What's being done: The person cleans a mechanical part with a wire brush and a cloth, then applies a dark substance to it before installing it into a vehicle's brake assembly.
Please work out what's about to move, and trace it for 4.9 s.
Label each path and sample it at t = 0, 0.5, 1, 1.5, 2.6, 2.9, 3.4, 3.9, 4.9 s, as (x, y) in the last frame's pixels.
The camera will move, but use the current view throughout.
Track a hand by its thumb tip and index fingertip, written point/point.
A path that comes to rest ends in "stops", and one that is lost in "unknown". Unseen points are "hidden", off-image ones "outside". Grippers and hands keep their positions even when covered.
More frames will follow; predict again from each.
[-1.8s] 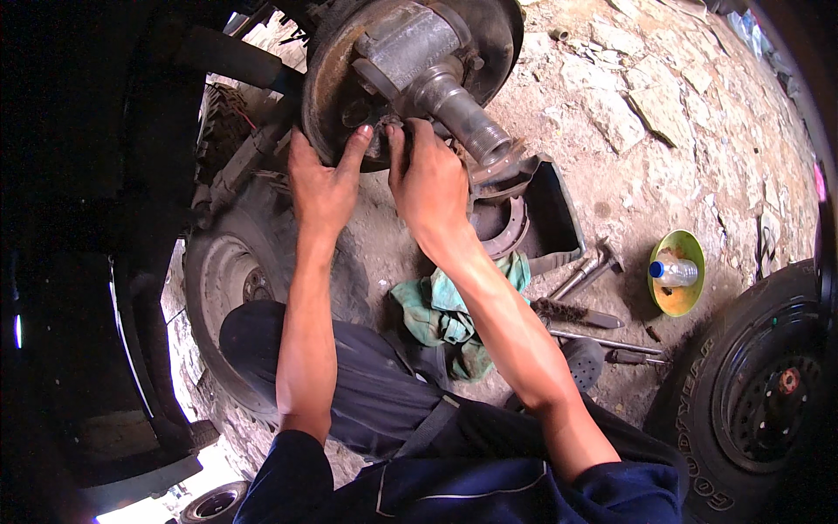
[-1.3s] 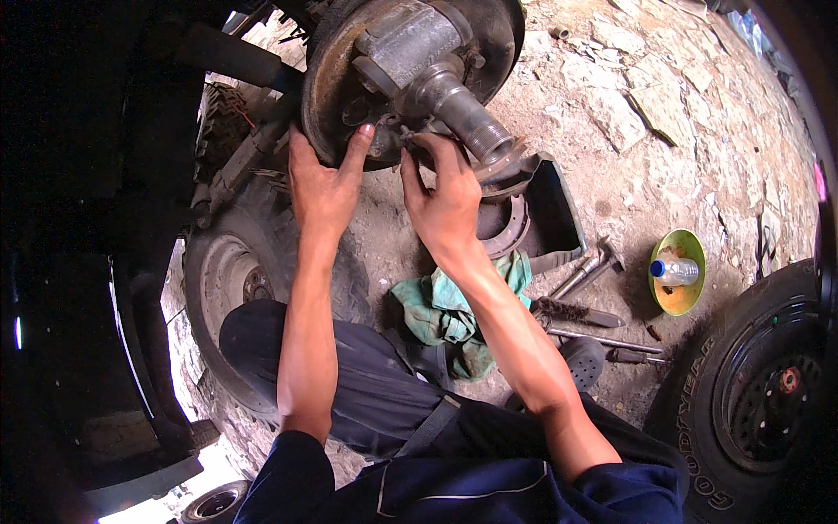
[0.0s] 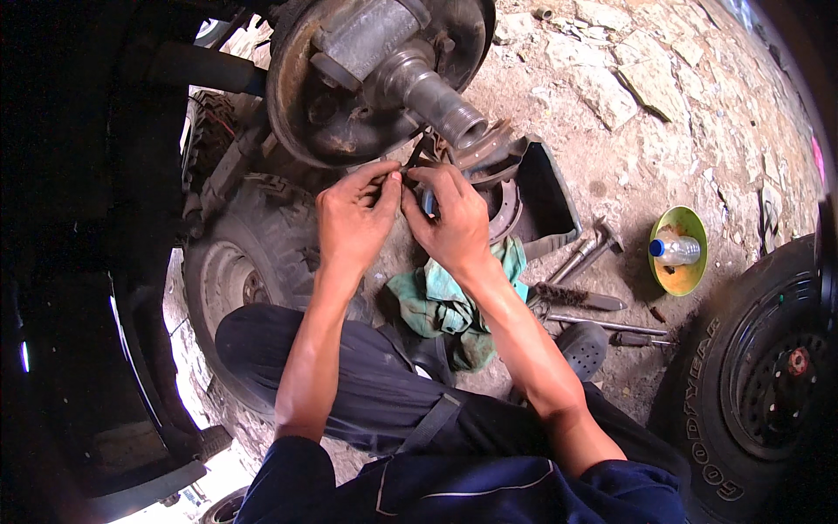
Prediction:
small dark metal brake lever: (407, 172) (407, 187) (409, 189) (377, 183) (410, 148) (406, 146) (395, 134) (387, 119) (383, 119)
left hand: (396, 177)/(394, 169) (396, 191)/(394, 177) (396, 194)/(395, 187) (379, 176)/(379, 167) (401, 166)/(404, 149) (396, 164)/(399, 145) (384, 148)/(375, 133) (377, 134)/(367, 119) (366, 127)/(363, 116)
right hand: (408, 193)/(418, 172) (415, 202)/(421, 185) (412, 199)/(421, 182) (409, 210)/(406, 191) (431, 148)/(436, 137) (419, 148)/(424, 137) (420, 138)/(427, 126) (417, 137)/(427, 121) (409, 138)/(419, 108)

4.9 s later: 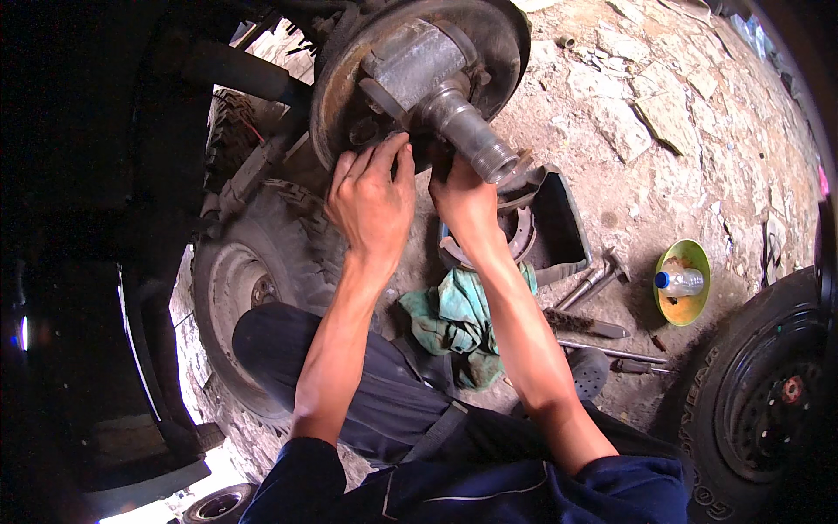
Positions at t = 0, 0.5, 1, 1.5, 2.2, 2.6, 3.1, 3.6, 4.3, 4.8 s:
right hand: (439, 161)/(451, 133) (445, 149)/(440, 150) (443, 148)/(447, 126) (441, 149)/(445, 134) (438, 152)/(440, 124) (438, 144)/(440, 143) (428, 151)/(435, 131) (446, 151)/(453, 128) (433, 148)/(451, 129) (440, 157)/(448, 139)

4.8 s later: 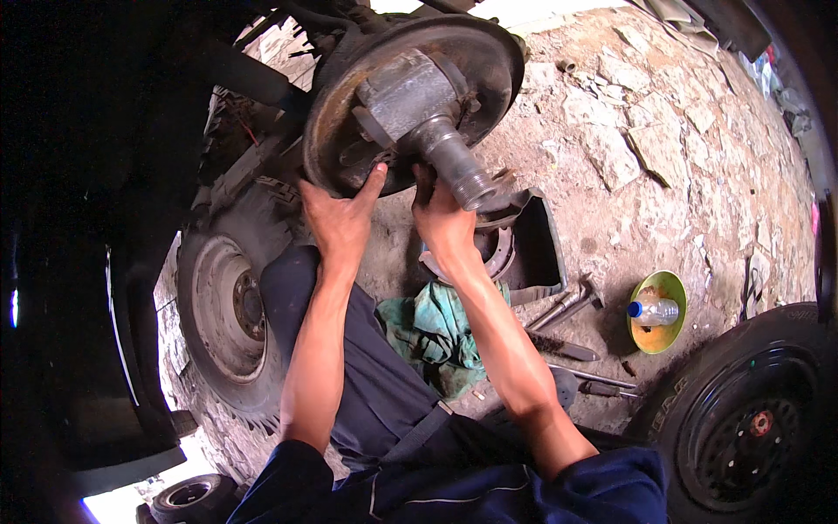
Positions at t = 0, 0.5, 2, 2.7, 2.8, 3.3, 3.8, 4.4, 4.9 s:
left hand: (383, 166)/(327, 152) (377, 166)/(327, 145) (380, 159)/(317, 141) (379, 161)/(316, 143) (379, 161)/(316, 143) (383, 160)/(322, 141) (365, 182)/(304, 165) (379, 246)/(398, 271) (430, 201)/(441, 207)
right hand: (421, 177)/(430, 159) (416, 175)/(423, 163) (423, 168)/(429, 154) (423, 167)/(429, 150) (423, 170)/(428, 154) (419, 168)/(420, 160) (477, 210)/(485, 217) (675, 337)/(675, 339) (645, 322)/(650, 325)

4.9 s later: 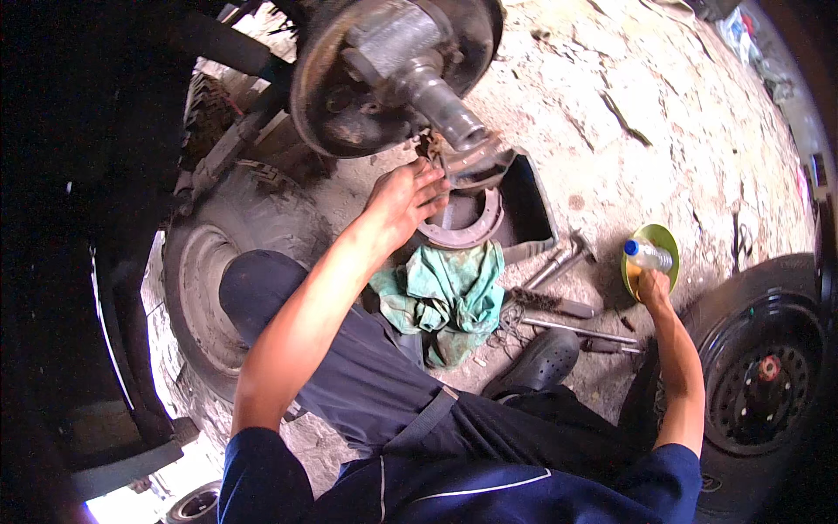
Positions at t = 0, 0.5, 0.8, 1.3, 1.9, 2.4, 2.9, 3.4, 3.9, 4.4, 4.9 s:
small dark metal brake lever: hidden (415, 141) (428, 138) (421, 158) (391, 148) (382, 117) (384, 112) (385, 115) (382, 113) (375, 116) (376, 118)
left hand: (423, 159)/(433, 165) (420, 142)/(419, 142) (415, 139)/(417, 139) (402, 149)/(409, 148) (366, 161)/(372, 154) (355, 134)/(276, 91) (376, 116)/(291, 66) (374, 108)/(297, 61) (369, 106)/(294, 61) (365, 117)/(293, 65) (354, 122)/(337, 79)
right hand: (644, 280)/(648, 283) (643, 294)/(647, 295) (533, 251)/(532, 241) (436, 170)/(433, 166) (418, 129)/(412, 125) (408, 115)/(397, 112) (402, 116)/(398, 109) (390, 124)/(395, 116) (381, 127)/(390, 116) (387, 148)/(392, 110) (382, 143)/(391, 119)

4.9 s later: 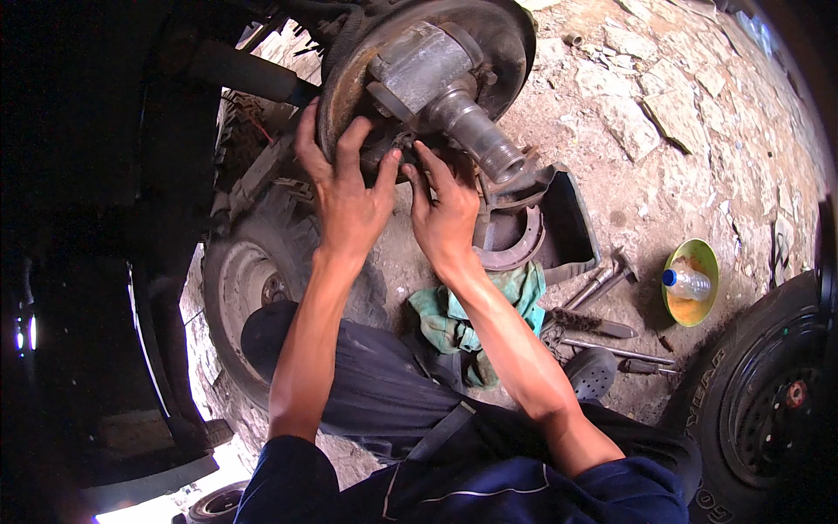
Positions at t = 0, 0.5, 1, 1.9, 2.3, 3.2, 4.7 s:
left hand: (384, 151)/(361, 111) (399, 162)/(397, 145) (403, 159)/(396, 142) (389, 153)/(355, 120) (373, 143)/(324, 124) (375, 141)/(333, 123) (373, 141)/(333, 121)
right hand: (414, 170)/(421, 145) (418, 168)/(429, 152) (420, 170)/(430, 145) (418, 156)/(428, 144) (414, 155)/(425, 139) (405, 148)/(426, 157) (408, 139)/(429, 154)

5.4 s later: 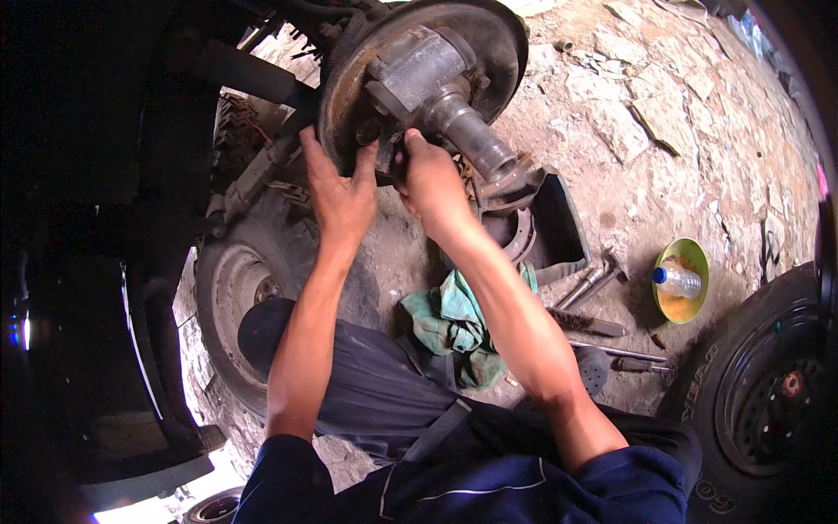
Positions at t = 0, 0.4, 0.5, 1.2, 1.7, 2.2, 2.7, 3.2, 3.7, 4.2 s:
left hand: (371, 140)/(328, 122) (368, 142)/(325, 119) (369, 141)/(329, 121) (362, 141)/(323, 122) (364, 140)/(325, 121) (357, 141)/(313, 123) (368, 141)/(326, 117) (373, 143)/(318, 116) (417, 162)/(313, 141) (419, 154)/(313, 145)
right hand: (404, 135)/(412, 152) (401, 139)/(409, 158) (406, 135)/(401, 160) (403, 136)/(406, 160) (401, 134)/(403, 158) (409, 144)/(409, 164) (435, 148)/(444, 141) (439, 155)/(449, 143) (468, 158)/(472, 147) (466, 154)/(472, 141)

